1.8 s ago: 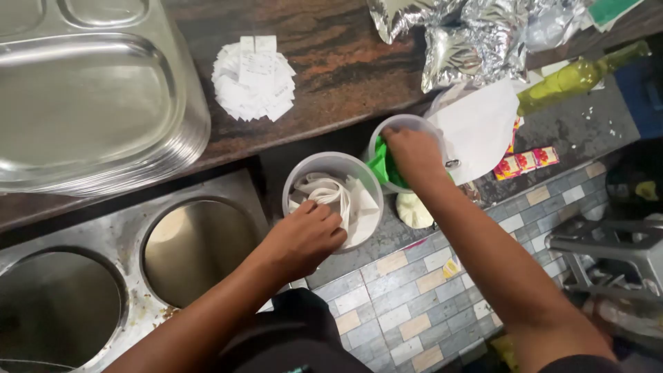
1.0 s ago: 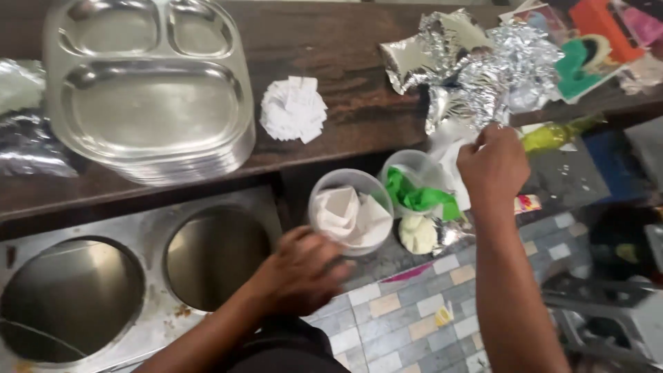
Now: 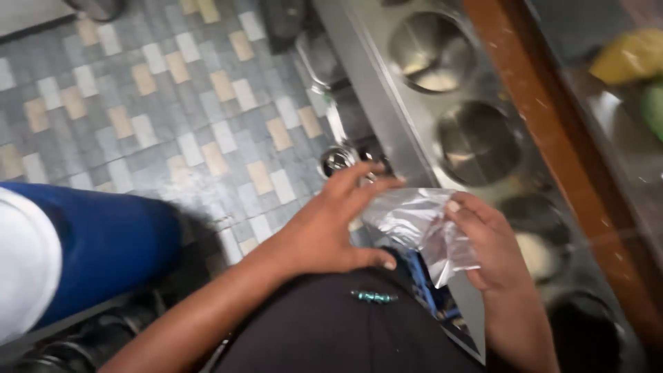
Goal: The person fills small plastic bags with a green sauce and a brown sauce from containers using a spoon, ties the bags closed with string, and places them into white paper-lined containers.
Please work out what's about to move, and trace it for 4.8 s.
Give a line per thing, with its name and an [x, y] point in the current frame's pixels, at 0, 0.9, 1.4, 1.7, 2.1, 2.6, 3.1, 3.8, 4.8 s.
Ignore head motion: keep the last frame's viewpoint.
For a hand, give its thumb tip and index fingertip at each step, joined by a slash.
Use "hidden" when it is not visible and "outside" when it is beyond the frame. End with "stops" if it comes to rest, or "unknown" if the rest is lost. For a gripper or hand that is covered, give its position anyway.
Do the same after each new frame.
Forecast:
small clear plastic bag: [425, 226] outside outside outside outside outside outside outside outside
left hand: [382, 217]/[381, 161] outside outside outside outside outside outside outside outside
right hand: [452, 209]/[438, 201] outside outside outside outside outside outside outside outside

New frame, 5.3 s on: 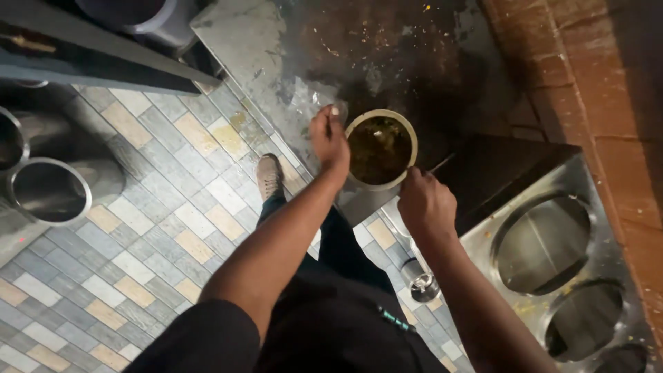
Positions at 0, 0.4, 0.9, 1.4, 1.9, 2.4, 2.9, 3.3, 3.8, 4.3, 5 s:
small clear plastic bag: [313, 102] [324, 93] [309, 102] [337, 59] [384, 57] [371, 106] [361, 123] [354, 117] [321, 94] [355, 80] [367, 76]
steel spoon: [406, 171] [385, 155] [379, 153] [391, 159] [409, 161] [396, 151] [381, 155] [376, 150] [405, 145] [397, 152] [376, 175]
left hand: [334, 111]/[333, 106] [345, 108]/[343, 102] [322, 104]/[325, 97] [343, 82]/[343, 74] [393, 83]/[394, 79] [386, 100]/[393, 99] [345, 89]/[353, 81] [339, 82]/[349, 79] [304, 70]/[309, 67] [342, 78]/[339, 73] [360, 68]/[358, 62]
right hand: [406, 184]/[408, 174] [396, 166]/[389, 157] [399, 174]/[386, 166] [409, 183]/[401, 178] [437, 193]/[424, 187] [419, 192]/[411, 179] [399, 215]/[404, 180] [390, 211]/[399, 172] [424, 180]/[429, 161] [397, 172]/[398, 168] [390, 185]/[379, 181]

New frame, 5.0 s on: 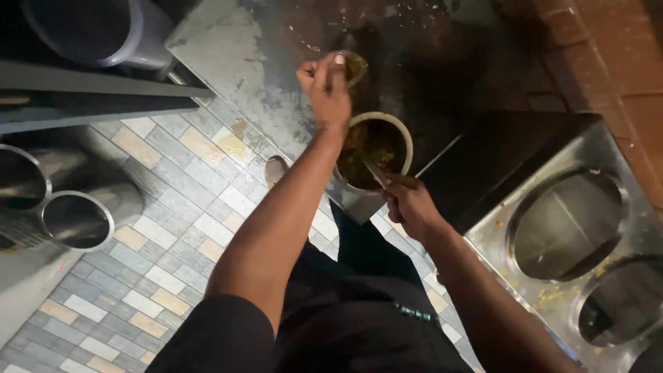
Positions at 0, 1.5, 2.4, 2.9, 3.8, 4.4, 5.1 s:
small clear plastic bag: [350, 69] [383, 135] [365, 128] [331, 112] [334, 96] [314, 119] [375, 124]
steel spoon: [375, 172] [403, 197] [400, 185] [412, 187] [369, 166] [386, 175] [390, 175]
left hand: [341, 62]/[338, 56] [391, 116]/[390, 112] [350, 94]/[350, 85] [314, 82]/[320, 77] [326, 95]/[326, 91] [299, 103]/[300, 98] [368, 103]/[373, 99]
right hand: [389, 183]/[377, 179] [425, 239]/[415, 213] [409, 258]/[417, 213] [426, 216]/[422, 198] [383, 185]/[372, 174] [406, 204]/[395, 190] [403, 216]/[404, 187]

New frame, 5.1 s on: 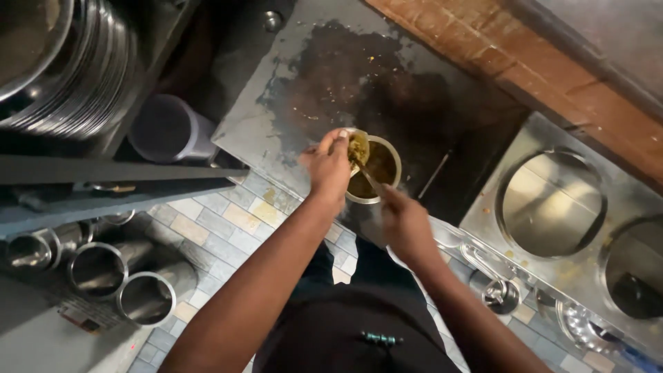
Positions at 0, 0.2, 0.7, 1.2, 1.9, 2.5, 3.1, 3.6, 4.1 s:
small clear plastic bag: [352, 148] [335, 147] [320, 141] [313, 157] [328, 143] [331, 146] [335, 150] [333, 147] [323, 161]
steel spoon: [370, 178] [353, 168] [358, 163] [377, 174] [383, 201] [382, 208] [378, 197] [374, 188] [391, 196]
left hand: [343, 135]/[347, 133] [314, 127]/[318, 121] [296, 127]/[297, 121] [300, 145]/[304, 143] [324, 139]/[321, 136] [324, 143]/[322, 141] [336, 150]/[335, 148] [328, 145]/[329, 145] [313, 146]/[315, 144]
right hand: [386, 205]/[383, 185] [370, 210]/[366, 178] [378, 197]/[372, 177] [393, 188]/[390, 175] [383, 203]/[379, 205] [391, 216]/[385, 208] [382, 206]/[377, 207] [388, 201]/[380, 196] [404, 212]/[397, 206]

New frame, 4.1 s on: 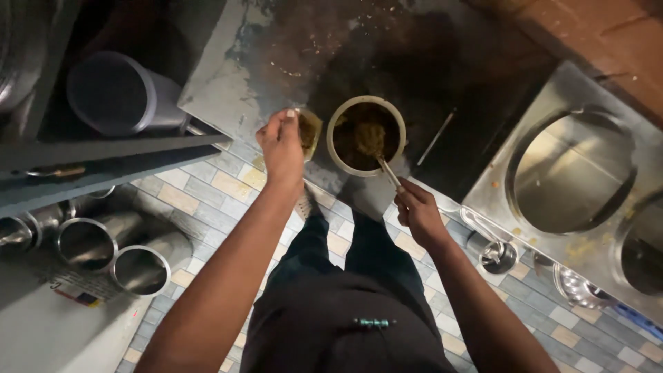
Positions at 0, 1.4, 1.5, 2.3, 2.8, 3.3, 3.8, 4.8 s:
small clear plastic bag: [306, 133] [377, 116] [376, 115] [333, 114] [301, 125] [300, 130] [293, 146] [297, 140]
steel spoon: [387, 170] [418, 155] [415, 153] [410, 154] [391, 152] [383, 155] [376, 157] [376, 157]
left hand: [291, 114]/[295, 111] [361, 80]/[360, 77] [362, 82]/[363, 80] [309, 86]/[311, 82] [282, 106]/[281, 103] [284, 115]/[286, 112] [267, 132]/[269, 129] [269, 130]/[271, 126]
right hand: [402, 190]/[393, 181] [433, 215]/[430, 174] [434, 215]/[429, 175] [434, 199]/[420, 180] [393, 164]/[396, 156] [383, 159]/[397, 142] [300, 154]/[301, 161] [313, 139]/[318, 141]

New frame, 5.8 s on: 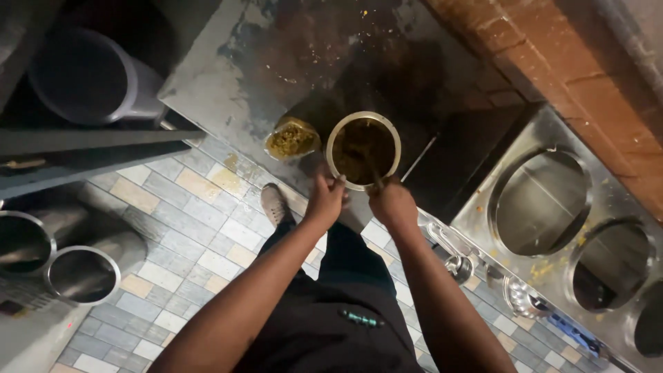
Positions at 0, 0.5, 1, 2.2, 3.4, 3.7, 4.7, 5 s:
steel spoon: [374, 171] [372, 157] [375, 156] [366, 175] [312, 167] [307, 165] [319, 167] [320, 165]
left hand: [345, 178]/[332, 166] [341, 166]/[332, 135] [332, 172]/[325, 142] [342, 172]/[329, 143] [284, 156]/[272, 147] [285, 155]/[272, 148] [281, 149]/[283, 143] [294, 165]/[298, 161]
right hand: [369, 189]/[387, 184] [379, 167]/[377, 163] [390, 164]/[388, 162] [378, 193]/[369, 189] [343, 185]/[337, 170] [341, 185]/[330, 163] [349, 185]/[342, 171] [347, 183]/[339, 165]

